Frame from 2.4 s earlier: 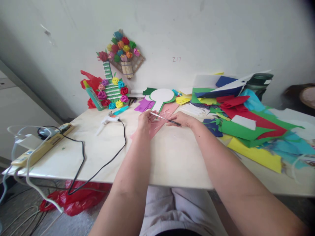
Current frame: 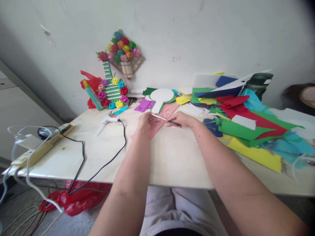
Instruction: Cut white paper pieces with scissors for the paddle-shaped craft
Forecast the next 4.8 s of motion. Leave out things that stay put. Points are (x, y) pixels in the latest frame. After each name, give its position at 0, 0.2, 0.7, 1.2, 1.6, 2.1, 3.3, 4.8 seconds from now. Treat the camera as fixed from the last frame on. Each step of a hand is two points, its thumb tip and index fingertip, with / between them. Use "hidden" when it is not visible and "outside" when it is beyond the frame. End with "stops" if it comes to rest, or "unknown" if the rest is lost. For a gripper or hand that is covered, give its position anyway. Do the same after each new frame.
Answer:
black-handled scissors: (170, 121) (170, 121) (169, 121) (169, 121) (169, 120) (168, 120) (167, 119) (167, 115)
small white paper strip: (156, 115) (156, 115) (156, 115) (155, 115) (155, 115) (155, 112) (155, 112) (156, 107)
left hand: (152, 112)/(154, 112) (152, 112)/(153, 112) (153, 113)/(153, 112) (150, 112)/(153, 110) (150, 111)/(154, 111) (152, 111)/(154, 109) (150, 111)/(154, 108) (159, 112)/(159, 104)
right hand: (167, 126)/(168, 126) (167, 126)/(168, 126) (166, 126)/(169, 126) (166, 125)/(171, 125) (166, 125)/(171, 125) (165, 123)/(167, 124) (164, 121)/(167, 123) (169, 112)/(165, 119)

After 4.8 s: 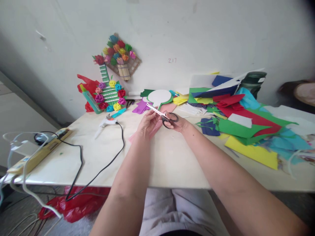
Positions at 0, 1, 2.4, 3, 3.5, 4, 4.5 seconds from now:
small white paper strip: (153, 109) (153, 109) (152, 113) (151, 113) (151, 116) (150, 117) (154, 115)
left hand: (156, 113)/(156, 106) (155, 113)/(156, 110) (147, 111)/(147, 111) (147, 111)/(147, 111) (149, 111)/(148, 111) (151, 109)/(151, 110) (152, 107)/(154, 112)
right hand: (166, 113)/(162, 120) (166, 112)/(160, 120) (163, 114)/(158, 123) (163, 114)/(158, 123) (161, 117)/(158, 123) (159, 115)/(160, 114) (156, 118)/(158, 114)

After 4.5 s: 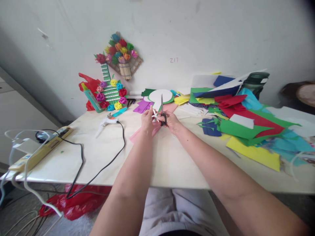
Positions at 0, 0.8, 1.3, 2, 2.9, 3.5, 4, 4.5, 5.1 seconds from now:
black-handled scissors: (163, 111) (164, 109) (170, 107) (172, 107) (167, 115) (165, 120) stops
small white paper strip: (155, 115) (158, 112) (158, 112) (164, 115) (156, 114) (153, 114) stops
left hand: (153, 107)/(156, 112) (158, 112)/(158, 110) (161, 114)/(161, 110) (162, 115)/(162, 116) (155, 112)/(153, 113) (150, 111)/(150, 111) stops
right hand: (157, 117)/(159, 113) (160, 116)/(162, 111) (165, 110)/(167, 107) (166, 112)/(168, 108) unknown

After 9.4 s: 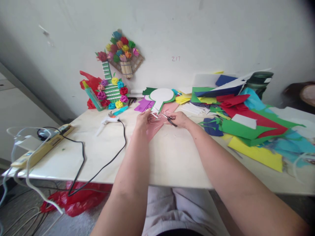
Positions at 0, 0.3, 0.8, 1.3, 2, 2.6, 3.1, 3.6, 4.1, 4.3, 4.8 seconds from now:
black-handled scissors: (168, 119) (167, 119) (166, 120) (165, 119) (164, 118) (166, 118) (168, 118) (171, 115) (173, 113) stops

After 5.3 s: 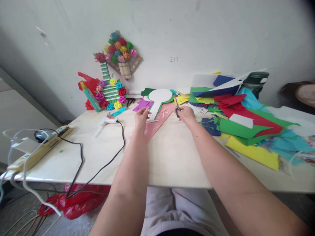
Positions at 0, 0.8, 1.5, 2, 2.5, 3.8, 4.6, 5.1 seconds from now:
black-handled scissors: (178, 108) (179, 113) (169, 109) (163, 110) (169, 109) (167, 109) (167, 118) (166, 118)
small white paper strip: (149, 113) (149, 115) (155, 110) (158, 113) (161, 116) (160, 115) (154, 112) (154, 112)
left hand: (148, 108)/(149, 108) (143, 109)/(146, 111) (155, 109)/(155, 113) (163, 114)/(160, 118) (156, 111)/(156, 115) (157, 111)/(156, 114) (150, 108)/(151, 110) (149, 108)/(150, 110)
right hand: (175, 110)/(176, 111) (182, 116)/(180, 112) (168, 115)/(168, 109) (163, 116)/(162, 109) (164, 114)/(166, 111) (162, 114)/(164, 111) (164, 121)/(165, 120) (163, 124)/(166, 120)

